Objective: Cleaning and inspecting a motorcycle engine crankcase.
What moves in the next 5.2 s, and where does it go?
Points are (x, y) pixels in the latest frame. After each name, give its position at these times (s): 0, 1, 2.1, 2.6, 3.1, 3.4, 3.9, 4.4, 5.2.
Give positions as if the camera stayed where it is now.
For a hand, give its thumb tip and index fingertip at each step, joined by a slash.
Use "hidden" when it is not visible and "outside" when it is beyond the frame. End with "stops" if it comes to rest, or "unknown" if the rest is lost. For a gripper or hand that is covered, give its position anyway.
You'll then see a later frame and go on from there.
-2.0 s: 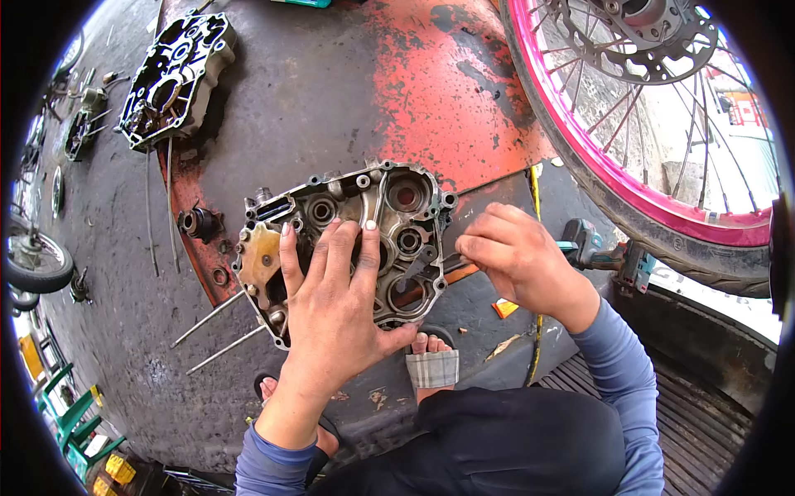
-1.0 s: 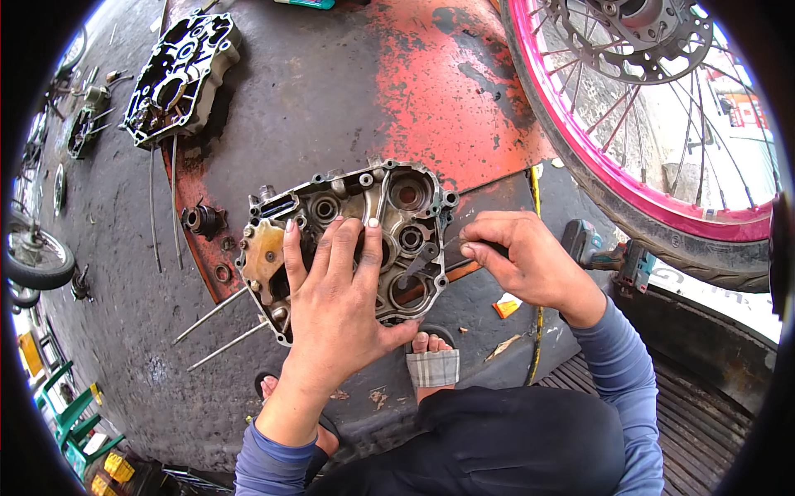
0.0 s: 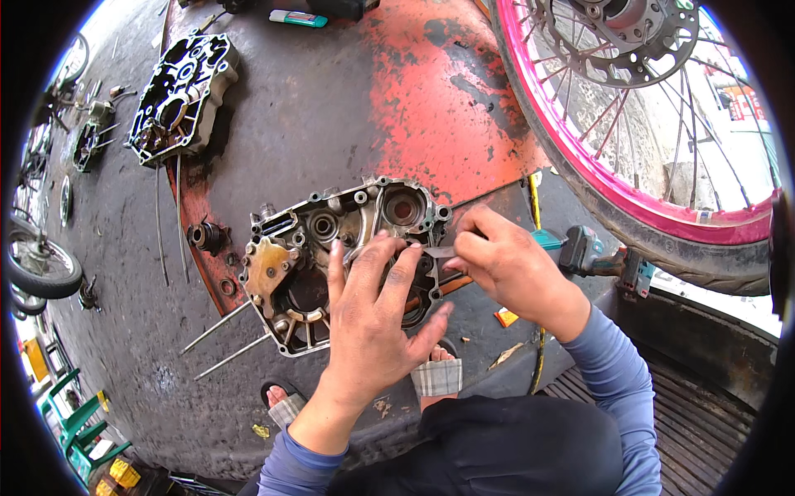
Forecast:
teal utility knife: (499, 247) (562, 222) (506, 244) (509, 254) (523, 242) (511, 261) (498, 266) (498, 248) (486, 265)
left hand: (442, 313)/(413, 247) (386, 205)/(383, 188) (389, 246)/(393, 219) (394, 240)/(399, 218) (397, 228)/(394, 214) (389, 231)/(391, 213) (432, 304)/(404, 219) (430, 307)/(398, 220) (428, 308)/(397, 228)
right hand: (453, 267)/(466, 253) (525, 226)/(527, 209) (479, 248)/(471, 230) (472, 259)/(473, 248) (496, 245)/(492, 225) (481, 260)/(488, 244) (467, 272)/(479, 256) (458, 263)/(471, 243) (447, 263)/(467, 254)

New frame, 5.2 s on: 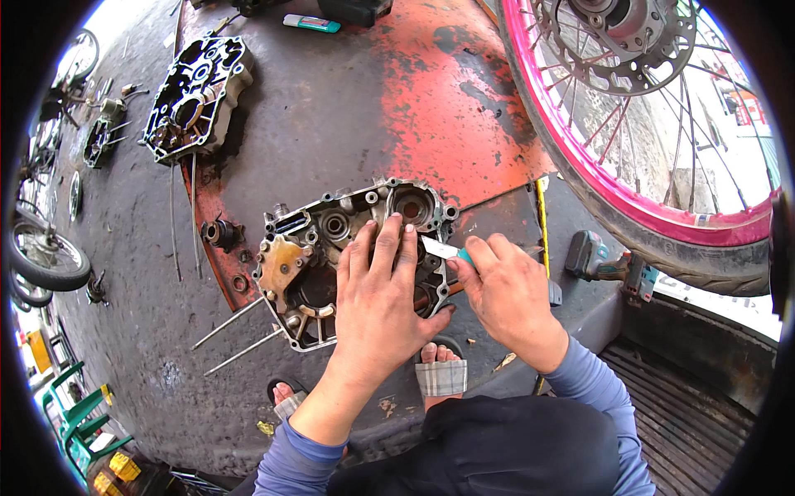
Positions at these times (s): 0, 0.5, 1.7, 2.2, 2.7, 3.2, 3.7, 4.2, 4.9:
teal utility knife: (491, 267) (486, 255) (489, 248) (491, 239) (490, 243) (490, 240) (492, 240) (492, 239) (487, 197)
right hand: (453, 264)/(473, 256) (441, 245)/(463, 240) (440, 236)/(466, 238) (443, 231)/(470, 233) (439, 234)/(468, 235) (441, 232)/(470, 230) (444, 237)/(475, 237) (440, 235)/(473, 234) (439, 202)/(469, 192)

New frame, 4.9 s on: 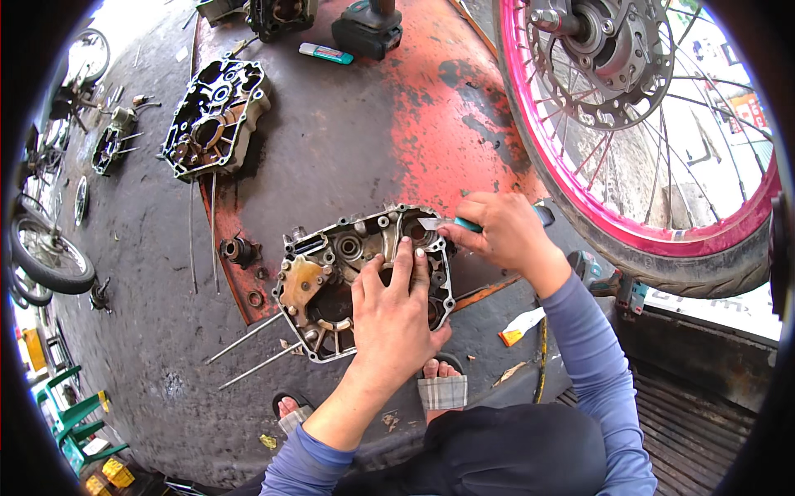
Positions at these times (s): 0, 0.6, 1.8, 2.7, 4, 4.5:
crankcase half with amber plate and two long studs: (364, 281) (369, 277) (410, 245) (407, 250) stops
teal utility knife: (487, 222) (467, 203) (491, 330) (519, 335) (519, 335) (510, 341)
left hand: (437, 320)/(417, 255) (424, 369)/(404, 327) (354, 120)/(364, 132) (447, 349)/(440, 245) (444, 349)/(442, 249) (441, 346)/(442, 250)
right hand: (444, 227)/(471, 218) (429, 209)/(456, 212) (462, 321)/(466, 330) (472, 334)/(504, 332) (465, 344)/(500, 339) (463, 348)/(495, 341)

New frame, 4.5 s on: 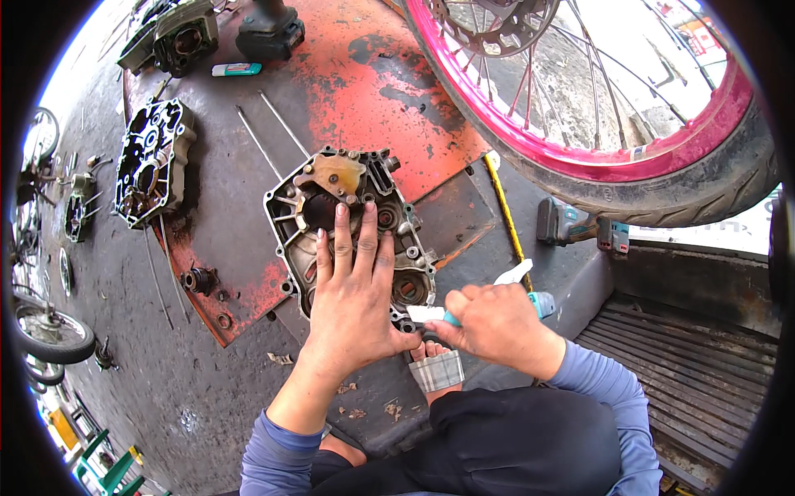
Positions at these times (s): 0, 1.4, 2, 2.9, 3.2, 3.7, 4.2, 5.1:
crankcase half with amber plate and two long studs: (349, 242) (343, 244) (338, 249) (331, 274) stops
teal utility knife: (482, 310) (488, 237) (462, 233) (456, 250) (456, 244) (460, 243) (452, 261) (450, 264)
left hand: (410, 329)/(384, 231) (405, 338)/(376, 243) (402, 344)/(376, 253) (379, 377)/(366, 289) stops
right hand: (432, 327)/(466, 313) (435, 264)/(471, 251) (408, 258)/(444, 239) (405, 282)/(441, 259) (406, 270)/(449, 254) (411, 261)/(451, 251) (397, 288)/(438, 269) (398, 289)/(436, 271)

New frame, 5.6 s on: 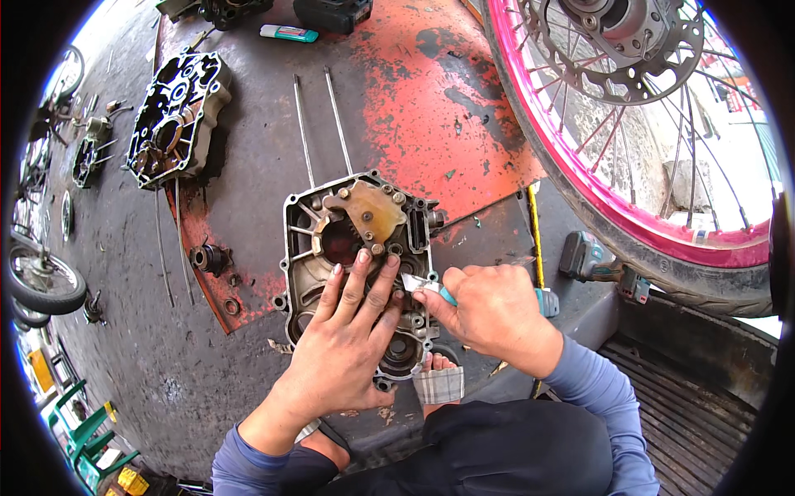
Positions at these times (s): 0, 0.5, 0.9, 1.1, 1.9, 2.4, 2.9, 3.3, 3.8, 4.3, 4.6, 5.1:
teal utility knife: (481, 295) (479, 303) (476, 291) (475, 290) (480, 296) (483, 262) (481, 245) (498, 247) (515, 230) (499, 244) (498, 241) (527, 266)
right hand: (418, 301)/(460, 299) (415, 296)/(456, 301) (415, 285)/(455, 291) (412, 281)/(454, 288) (418, 298)/(460, 297) (427, 253)/(468, 260) (423, 235)/(460, 239) (442, 255)/(473, 240) (433, 246)/(465, 235) (437, 248)/(469, 239) (439, 246)/(471, 238) (496, 263)/(520, 267)

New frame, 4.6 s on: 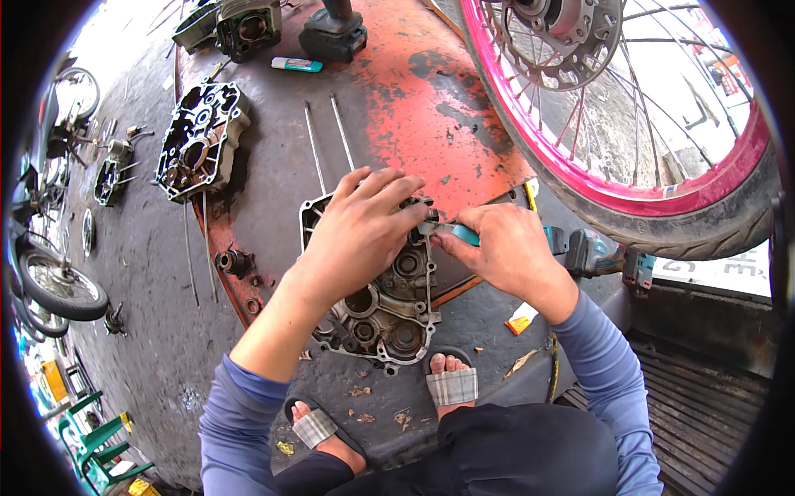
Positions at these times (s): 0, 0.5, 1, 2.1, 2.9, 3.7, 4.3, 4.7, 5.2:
crankcase half with amber plate and two long studs: (369, 275) (366, 279) (366, 279) (368, 270) hidden (366, 271) (349, 290) (342, 309) (360, 273)
teal utility knife: (494, 236) (524, 256) (528, 259) (481, 228) (483, 226) (497, 233) (496, 288) (518, 360) (516, 335)
left hand: (401, 235)/(417, 214) (403, 223)/(421, 212) (436, 153)/(438, 131) (440, 324)/(363, 212) unknown
right hand: (441, 243)/(471, 235) (493, 254)/(519, 259) (506, 262)/(526, 256) (435, 241)/(464, 229) (437, 232)/(465, 221) (454, 188)/(458, 202) (460, 264)/(450, 254) (493, 347)/(484, 338) (483, 308)/(496, 317)

